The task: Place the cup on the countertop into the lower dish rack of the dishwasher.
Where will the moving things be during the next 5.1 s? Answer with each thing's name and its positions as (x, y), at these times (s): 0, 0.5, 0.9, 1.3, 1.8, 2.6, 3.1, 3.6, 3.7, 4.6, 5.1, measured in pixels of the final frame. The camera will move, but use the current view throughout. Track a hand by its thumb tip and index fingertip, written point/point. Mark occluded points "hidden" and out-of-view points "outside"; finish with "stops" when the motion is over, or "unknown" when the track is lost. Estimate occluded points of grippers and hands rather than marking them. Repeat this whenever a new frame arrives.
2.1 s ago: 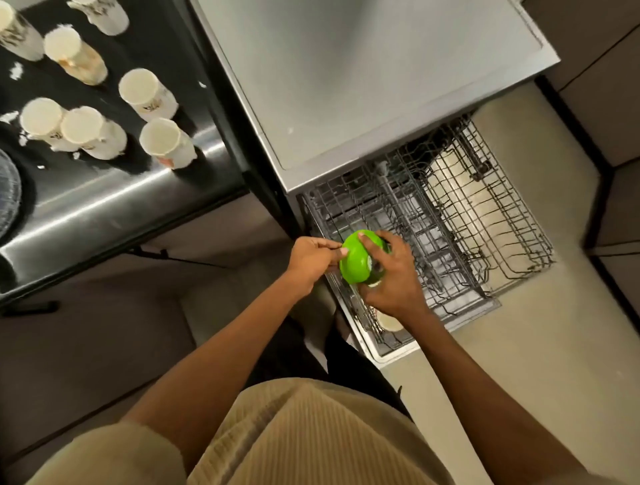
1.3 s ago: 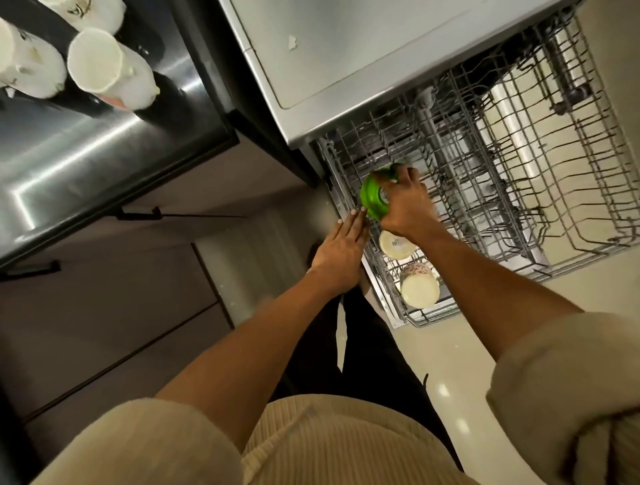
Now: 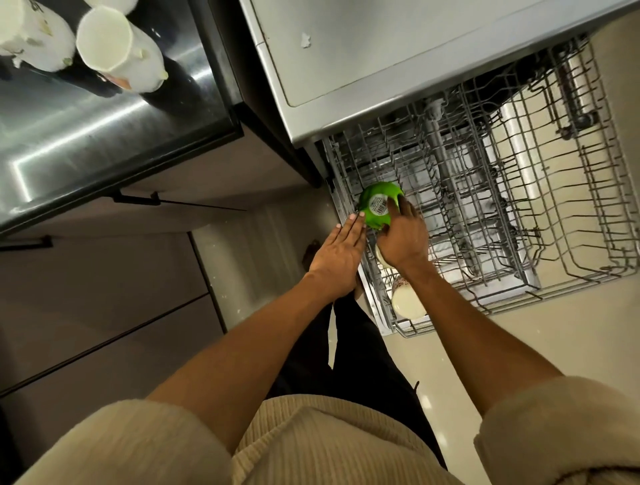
white teacup with dark floral print: (35, 35) (35, 35) (35, 35) (35, 35) (35, 35) (39, 62) (97, 141) (266, 199) (303, 208) (370, 195) (384, 171)
left hand: (348, 269)/(363, 221) (323, 256)/(337, 200) (247, 249)/(224, 184) (157, 215)/(93, 142) (13, 137)/outside (14, 118)/outside (81, 176)/(41, 122) (267, 239)/(246, 177) (305, 248)/(287, 185) (388, 221)/(373, 191) (370, 222)/(357, 191)
right hand: (380, 230)/(394, 199) (353, 251)/(351, 200) (269, 235)/(241, 171) (163, 208)/(101, 132) (34, 114)/outside (52, 92)/(30, 83) (81, 152)/(72, 131) (273, 201)/(269, 184) (317, 204)/(318, 191) (380, 238)/(373, 176) (384, 196)/(390, 142)

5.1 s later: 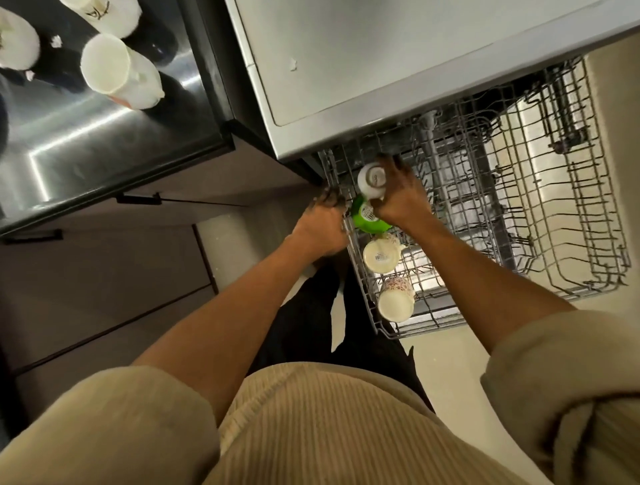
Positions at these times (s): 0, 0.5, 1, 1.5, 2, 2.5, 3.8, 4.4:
white teacup with dark floral print: (373, 180) (355, 167) stops
left hand: (356, 230)/(346, 199) (333, 248)/(342, 197) (339, 251)/(343, 195) (350, 246)/(342, 194) (338, 262)/(328, 206) (247, 275)/(223, 213) outside outside
right hand: (372, 205)/(380, 152) (363, 182)/(357, 139) (362, 185)/(348, 143) (363, 198)/(375, 158) (348, 251)/(356, 203) (263, 249)/(250, 204) (9, 102)/outside (0, 60)/(1, 48)

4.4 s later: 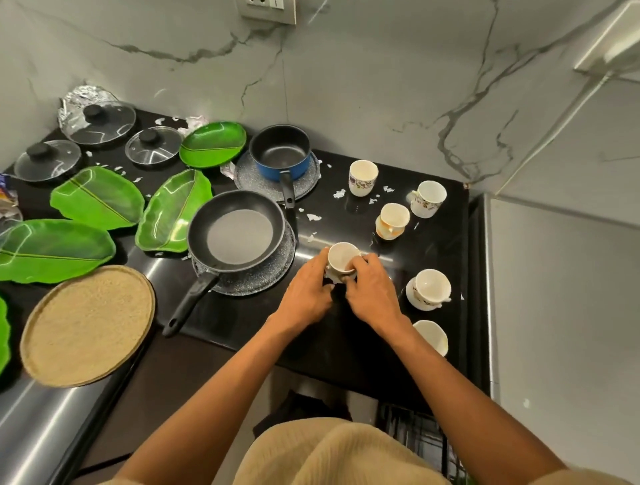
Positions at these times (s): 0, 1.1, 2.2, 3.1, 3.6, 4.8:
white teacup with dark floral print: (343, 260) (391, 370) outside outside outside outside
left hand: (333, 288)/(339, 248) (392, 409)/(393, 351) outside outside outside outside
right hand: (348, 278)/(351, 272) (382, 416)/(419, 388) outside outside outside outside

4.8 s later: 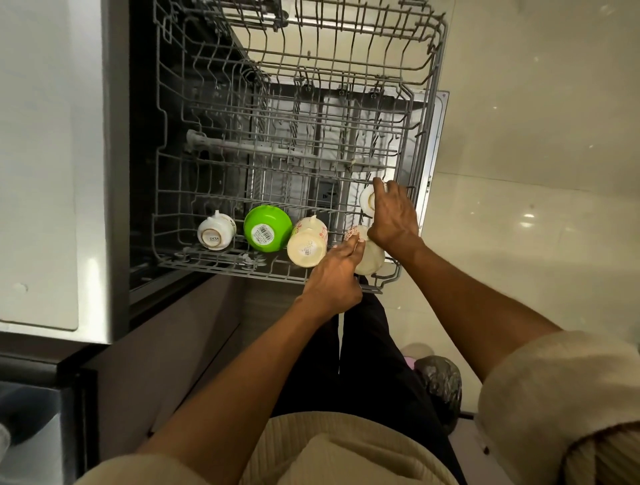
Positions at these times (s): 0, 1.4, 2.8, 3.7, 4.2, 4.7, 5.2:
white teacup with orange-pink flower: outside outside outside (32, 469) (139, 360) (273, 228) (328, 198)
left hand: (351, 280)/(360, 236) (353, 264)/(341, 210) outside outside (159, 404)/(93, 359) (286, 241)/(270, 240) (335, 231)/(322, 223)
right hand: (375, 233)/(378, 181) (369, 243)/(374, 193) outside outside/(23, 479) (125, 363)/(124, 348) (299, 281)/(263, 194) (332, 228)/(321, 175)

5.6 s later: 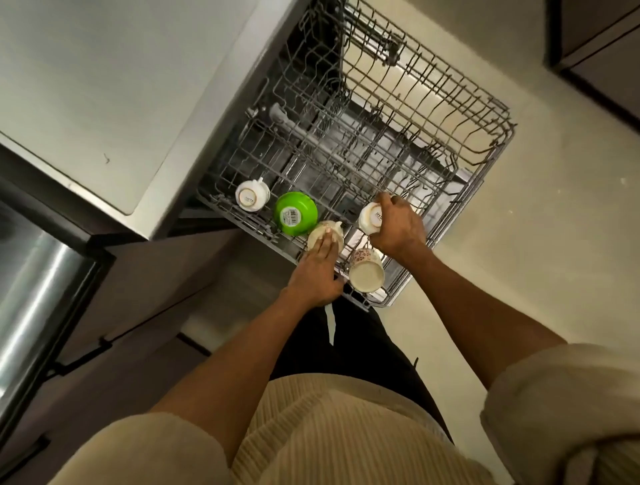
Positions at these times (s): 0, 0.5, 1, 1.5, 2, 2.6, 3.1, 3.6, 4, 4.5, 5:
white teacup with dark floral print: (407, 234) (407, 234) (407, 234) (407, 234) (407, 234) (400, 233) (395, 232) stops
right hand: (373, 240)/(379, 200) (373, 242)/(372, 200) (372, 237)/(373, 201) (369, 241)/(373, 202) (370, 241)/(370, 201) (369, 242)/(381, 198) (395, 256)/(407, 227) (383, 247)/(405, 224) (386, 254)/(404, 224) (383, 250)/(408, 221) (386, 256)/(409, 220)

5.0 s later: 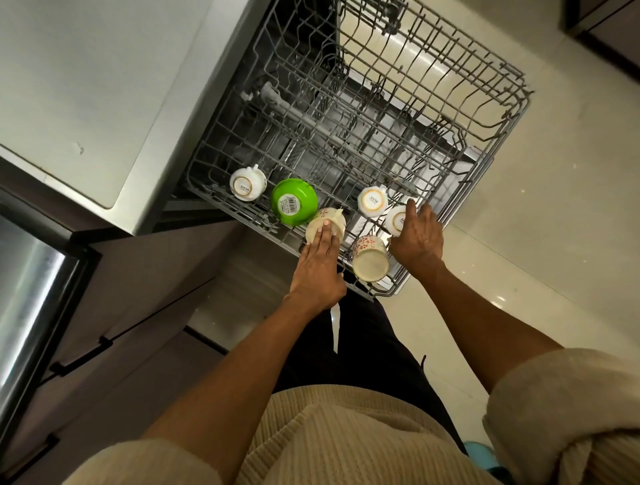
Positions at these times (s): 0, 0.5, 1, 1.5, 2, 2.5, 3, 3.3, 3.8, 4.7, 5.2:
white teacup with dark and yellow print: hidden hidden outside outside outside outside outside (107, 221) (309, 169) (339, 172) (339, 183)
left hand: (339, 276)/(333, 229) (339, 261)/(331, 214) (269, 256)/(232, 203) (96, 303)/(15, 268) outside outside outside (104, 264)/(62, 195) (308, 183)/(305, 181) (313, 243)/(302, 208) (314, 244)/(304, 210)
right hand: (390, 243)/(414, 204) (365, 245)/(385, 201) (270, 256)/(267, 193) (95, 301)/(25, 254) outside outside outside (89, 206)/(102, 196) (309, 217)/(321, 134) (343, 199)/(343, 152) (335, 204)/(347, 159)

